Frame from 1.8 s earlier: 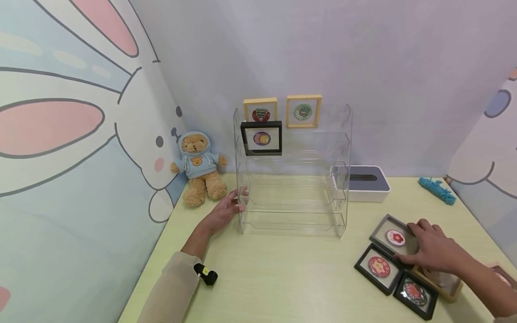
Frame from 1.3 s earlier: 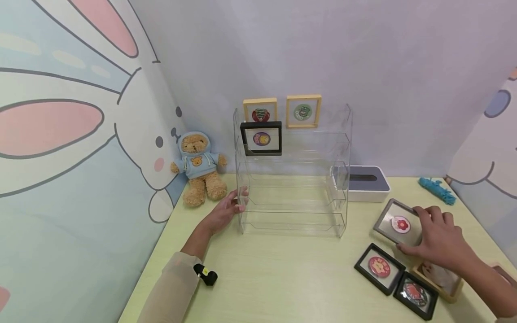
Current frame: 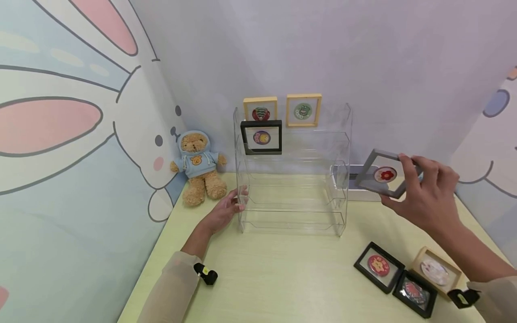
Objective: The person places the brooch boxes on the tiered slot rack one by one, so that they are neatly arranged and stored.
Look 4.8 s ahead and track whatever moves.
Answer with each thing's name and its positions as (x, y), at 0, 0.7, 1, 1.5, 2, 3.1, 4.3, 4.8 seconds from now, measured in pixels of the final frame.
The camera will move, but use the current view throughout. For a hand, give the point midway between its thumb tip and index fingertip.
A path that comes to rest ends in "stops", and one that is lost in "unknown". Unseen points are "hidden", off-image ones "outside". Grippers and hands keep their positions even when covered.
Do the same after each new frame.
gray frame box with red flower brooch: (386, 174) (338, 145) (322, 137) (309, 132) (306, 132) (307, 139) stops
right hand: (398, 179) (347, 147) (329, 137) (317, 127) (315, 124) (317, 131) (324, 135) (354, 144)

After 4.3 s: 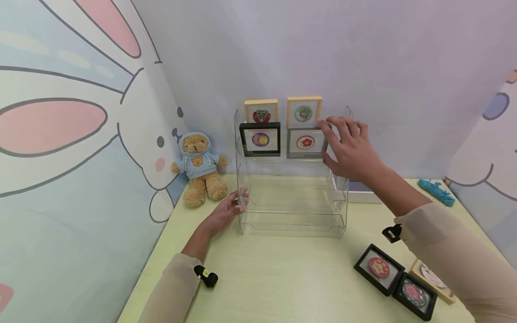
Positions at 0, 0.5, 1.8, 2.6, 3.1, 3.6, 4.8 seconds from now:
black frame box with red and yellow brooch: (379, 268) (379, 268) (379, 268) (379, 268) (379, 268) (380, 267) (386, 224)
right hand: (324, 137) (354, 146) (400, 217) (385, 262) (382, 273) (384, 274) (393, 231)

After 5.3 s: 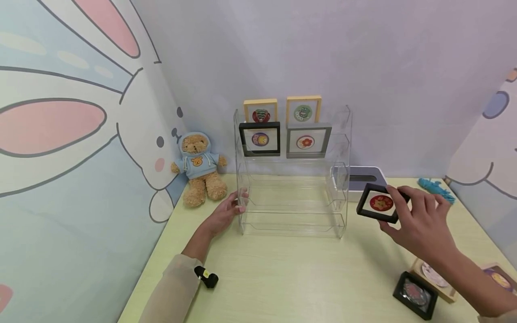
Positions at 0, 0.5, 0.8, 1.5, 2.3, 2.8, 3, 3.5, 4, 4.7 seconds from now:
black frame box with red and yellow brooch: (381, 204) (367, 188) (351, 180) (315, 169) (281, 163) (267, 165) (263, 165) (262, 166) stops
right hand: (390, 208) (374, 191) (357, 180) (318, 170) (284, 163) (270, 161) (266, 161) (265, 161) (266, 163) (268, 169)

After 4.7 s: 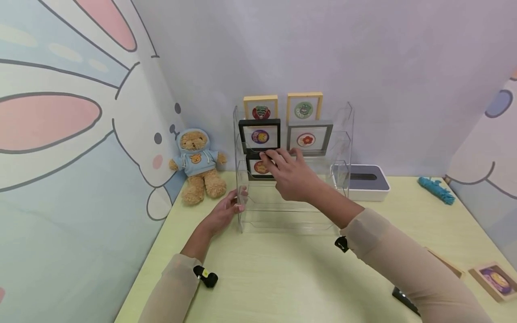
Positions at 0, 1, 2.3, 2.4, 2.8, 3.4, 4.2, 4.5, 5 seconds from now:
black frame box with dark red patterned brooch: (406, 299) (406, 299) (406, 299) (406, 299) (406, 299) (406, 299) (418, 293) (415, 290) (401, 273)
right hand: (268, 168) (299, 175) (383, 208) (388, 213) (403, 232) (400, 263) (399, 291) (398, 287) (388, 269)

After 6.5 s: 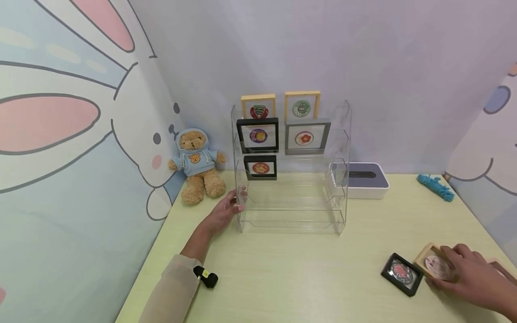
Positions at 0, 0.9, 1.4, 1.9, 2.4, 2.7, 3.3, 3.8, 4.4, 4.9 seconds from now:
light wooden frame box with pale pink brooch: (438, 266) (418, 220) (389, 187) (350, 173) (312, 160) (301, 161) (296, 162) (297, 162) (302, 166) (303, 166)
right hand: (443, 272) (417, 223) (391, 189) (352, 172) (314, 161) (303, 161) (295, 164) (294, 165) (298, 167) (302, 166)

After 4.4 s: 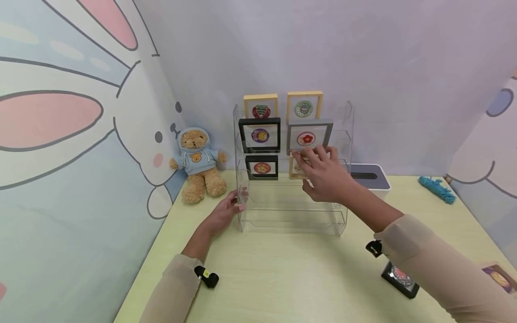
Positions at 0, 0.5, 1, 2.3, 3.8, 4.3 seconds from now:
right hand: (300, 168) (304, 167) (337, 173) (390, 229) (402, 281) (402, 280)

